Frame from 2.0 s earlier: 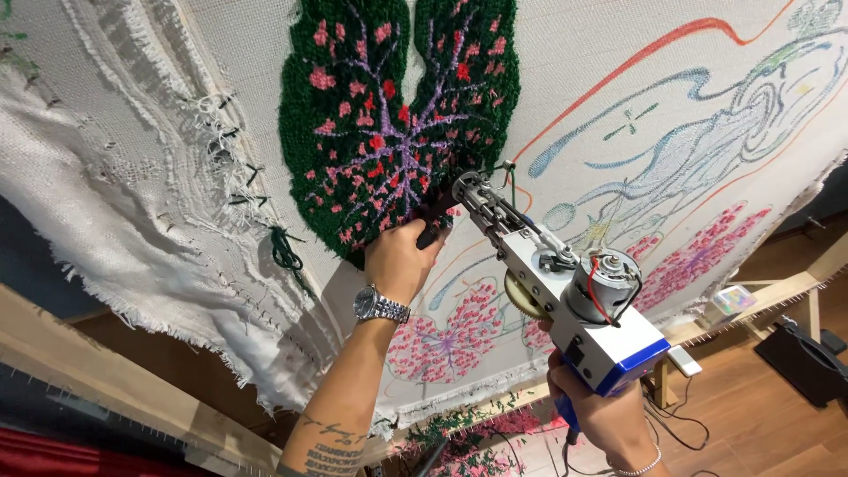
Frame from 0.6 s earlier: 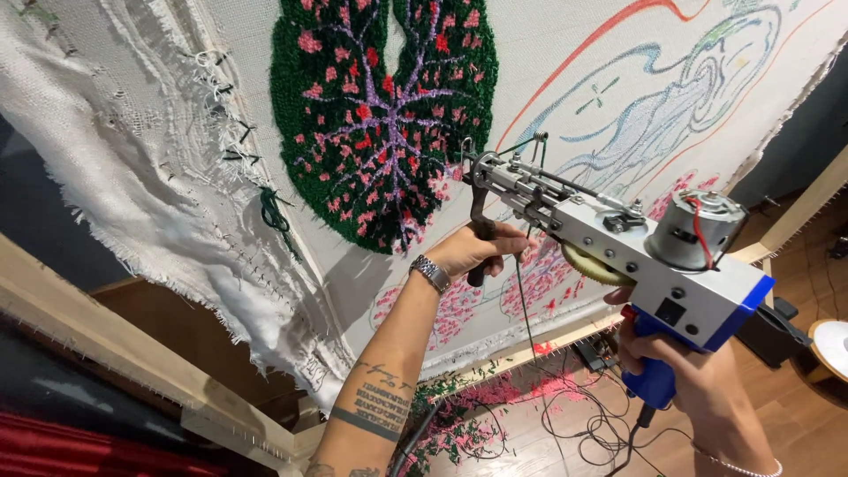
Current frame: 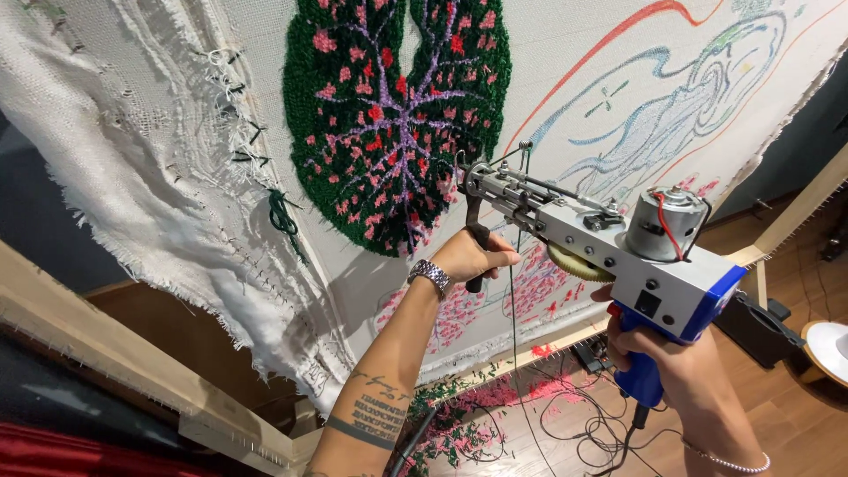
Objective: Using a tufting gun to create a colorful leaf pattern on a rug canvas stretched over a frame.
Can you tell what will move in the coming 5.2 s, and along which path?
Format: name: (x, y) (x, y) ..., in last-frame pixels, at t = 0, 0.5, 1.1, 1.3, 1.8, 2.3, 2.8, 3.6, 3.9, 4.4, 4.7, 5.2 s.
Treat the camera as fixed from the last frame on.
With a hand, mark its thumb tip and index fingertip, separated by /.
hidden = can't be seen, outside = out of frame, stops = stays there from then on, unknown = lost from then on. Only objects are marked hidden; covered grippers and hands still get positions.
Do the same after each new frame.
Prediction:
blue and silver tufting gun: (612, 254) (597, 249) (535, 248) (535, 246) (555, 247) (642, 250) (620, 248) (574, 233) (561, 232) (563, 234) (613, 239) (648, 255)
left hand: (518, 259)/(514, 260) (514, 252)/(508, 254) (455, 210)/(438, 229) (450, 202)/(423, 216) (462, 205)/(447, 191) (531, 237)/(542, 240) (526, 251)/(526, 255) (508, 226)/(510, 231) (490, 218)/(494, 220) (490, 210)/(491, 209) (520, 232)/(522, 232) (543, 246)/(547, 253)
right hand: (616, 341)/(604, 298) (600, 325)/(593, 293) (528, 313)/(524, 297) (526, 315)/(525, 300) (552, 326)/(550, 298) (659, 344)/(638, 308) (636, 339)/(620, 299) (578, 314)/(576, 281) (565, 305)/(556, 280) (565, 302)/(562, 275) (628, 326)/(608, 292) (670, 343)/(650, 318)

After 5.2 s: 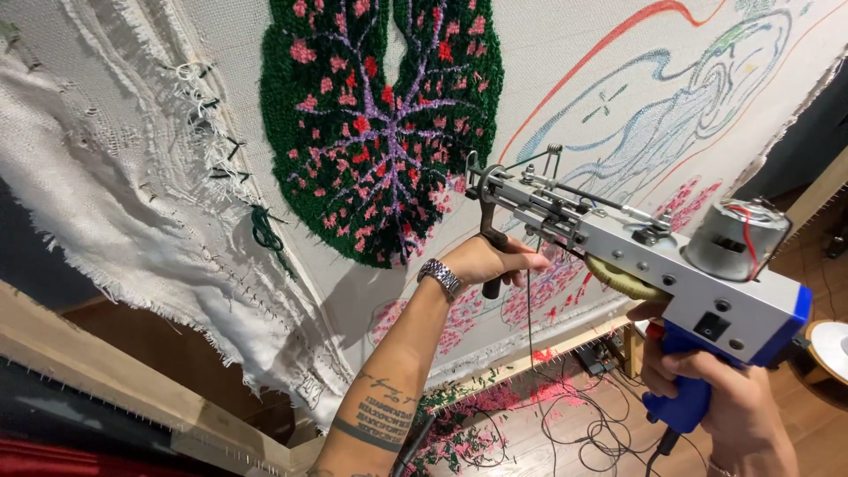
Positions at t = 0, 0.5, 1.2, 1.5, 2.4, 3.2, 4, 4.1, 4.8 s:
blue and silver tufting gun: (652, 268) (622, 261) (563, 256) (560, 256) (651, 276) (614, 268) (546, 264) (549, 262) (594, 269)
left hand: (543, 259)/(547, 265) (524, 265)/(525, 269) (491, 232)/(494, 237) (487, 227)/(488, 233) (543, 257)/(556, 263) (525, 276)/(525, 282) (483, 237)/(480, 244) (484, 233)/(481, 239) (511, 248)/(518, 236)
right hand: (677, 360)/(656, 332) (646, 350)/(617, 313) (562, 335)/(561, 306) (556, 330)/(558, 313) (672, 371)/(648, 345) (641, 361)/(630, 349) (550, 338)/(545, 318) (553, 337)/(549, 315) (608, 353)/(602, 324)

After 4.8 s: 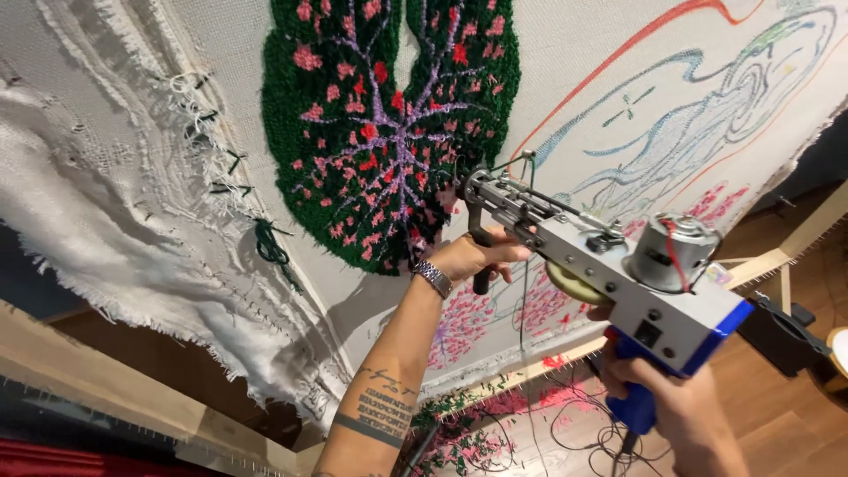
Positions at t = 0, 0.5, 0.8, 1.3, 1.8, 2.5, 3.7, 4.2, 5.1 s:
blue and silver tufting gun: (610, 276) (667, 288) (648, 284) (636, 279) (575, 269) (583, 266) (656, 292) (641, 283) (561, 277)
left hand: (522, 251)/(530, 238) (554, 275)/(563, 278) (542, 282)/(546, 288) (542, 280)/(539, 285) (503, 241)/(502, 245) (504, 234)/(503, 235) (549, 293)/(547, 298) (540, 285)/(542, 289) (488, 238)/(484, 241)
right hand: (621, 366)/(616, 334) (695, 396)/(667, 364) (671, 390)/(639, 341) (661, 375)/(647, 351) (578, 347)/(574, 321) (587, 347)/(581, 320) (683, 394)/(657, 357) (663, 379)/(647, 354) (556, 351)/(551, 330)

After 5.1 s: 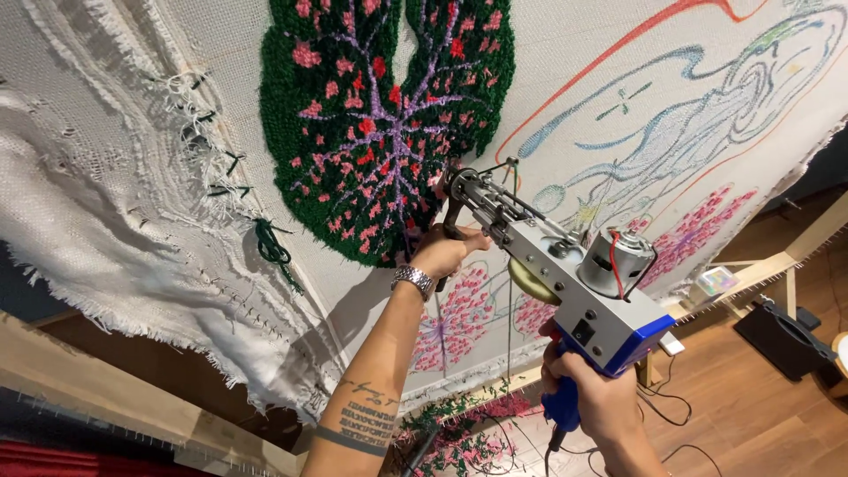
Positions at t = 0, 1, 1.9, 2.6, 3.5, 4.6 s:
blue and silver tufting gun: (564, 282) (578, 283) (667, 312) (633, 288) (574, 274) (651, 297)
left hand: (491, 241)/(486, 244) (502, 239)/(498, 244) (554, 294)/(557, 296) (544, 278)/(545, 281) (501, 243)/(493, 240) (538, 292)/(546, 297)
right hand: (558, 359)/(553, 336) (575, 371)/(572, 344) (693, 419)/(666, 376) (656, 387)/(632, 343) (569, 361)/(564, 336) (678, 405)/(657, 366)

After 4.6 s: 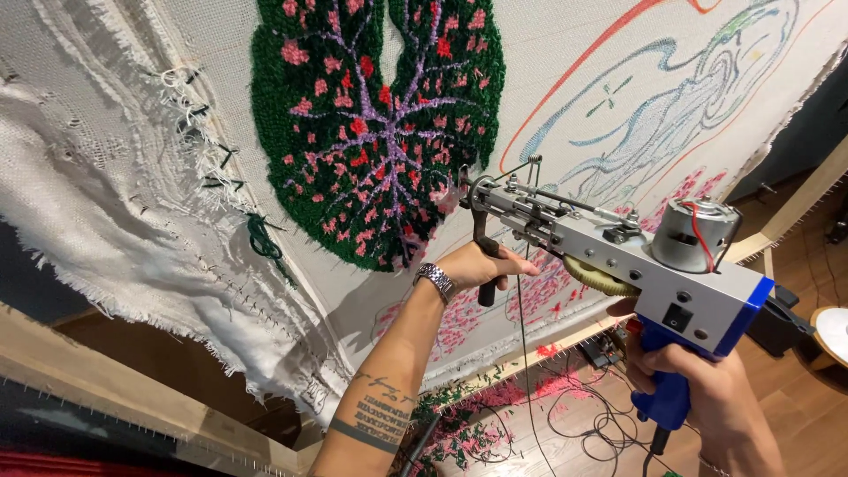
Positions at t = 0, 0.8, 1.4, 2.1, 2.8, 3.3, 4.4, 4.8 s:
blue and silver tufting gun: (628, 262) (608, 254) (549, 258) (570, 258) (648, 269) (625, 262) (566, 242) (602, 251)
left hand: (525, 268)/(533, 272) (527, 252)/(522, 262) (474, 225)/(467, 226) (477, 227)/(479, 225) (545, 266)/(551, 269) (531, 271)/(534, 274) (492, 220)/(497, 226) (513, 235)/(489, 237)
right hand: (657, 358)/(637, 326) (628, 342)/(606, 307) (546, 333)/(544, 315) (567, 342)/(560, 308) (674, 370)/(638, 324) (654, 360)/(639, 334) (571, 322)/(563, 303) (624, 341)/(605, 312)

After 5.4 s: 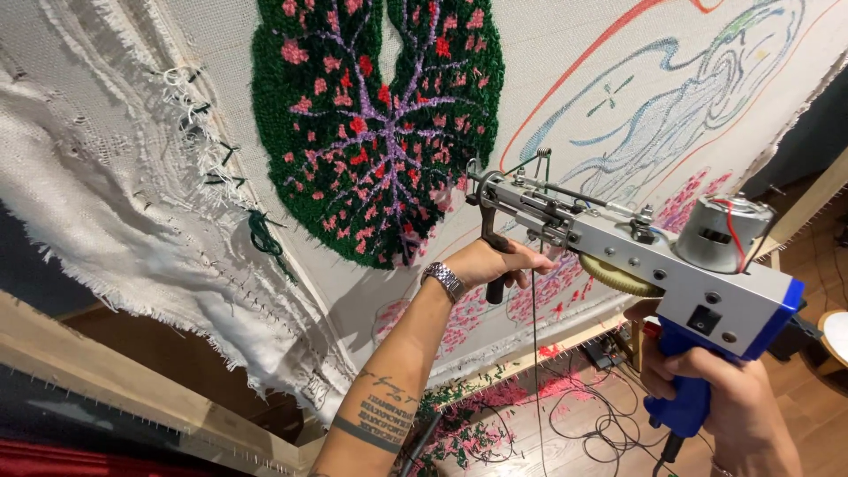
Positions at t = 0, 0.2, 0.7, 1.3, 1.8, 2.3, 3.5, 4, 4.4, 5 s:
blue and silver tufting gun: (644, 262) (639, 264) (624, 248) (558, 242) (559, 229) (637, 234) (644, 256) (651, 260) (638, 256) (561, 243)
left hand: (542, 259)/(550, 265) (542, 262)/(547, 269) (542, 251)/(538, 261) (494, 220)/(491, 228) (498, 201)/(498, 208) (539, 231)/(543, 235) (541, 261)/(543, 259) (546, 268)/(541, 268) (543, 271)/(536, 273) (504, 223)/(494, 230)
right hand: (679, 365)/(649, 329) (673, 362)/(641, 322) (655, 341)/(625, 304) (576, 313)/(576, 298) (604, 298)/(593, 255) (672, 318)/(668, 287) (686, 350)/(661, 314) (694, 355)/(657, 314) (680, 346)/(648, 308) (590, 315)/(595, 283)

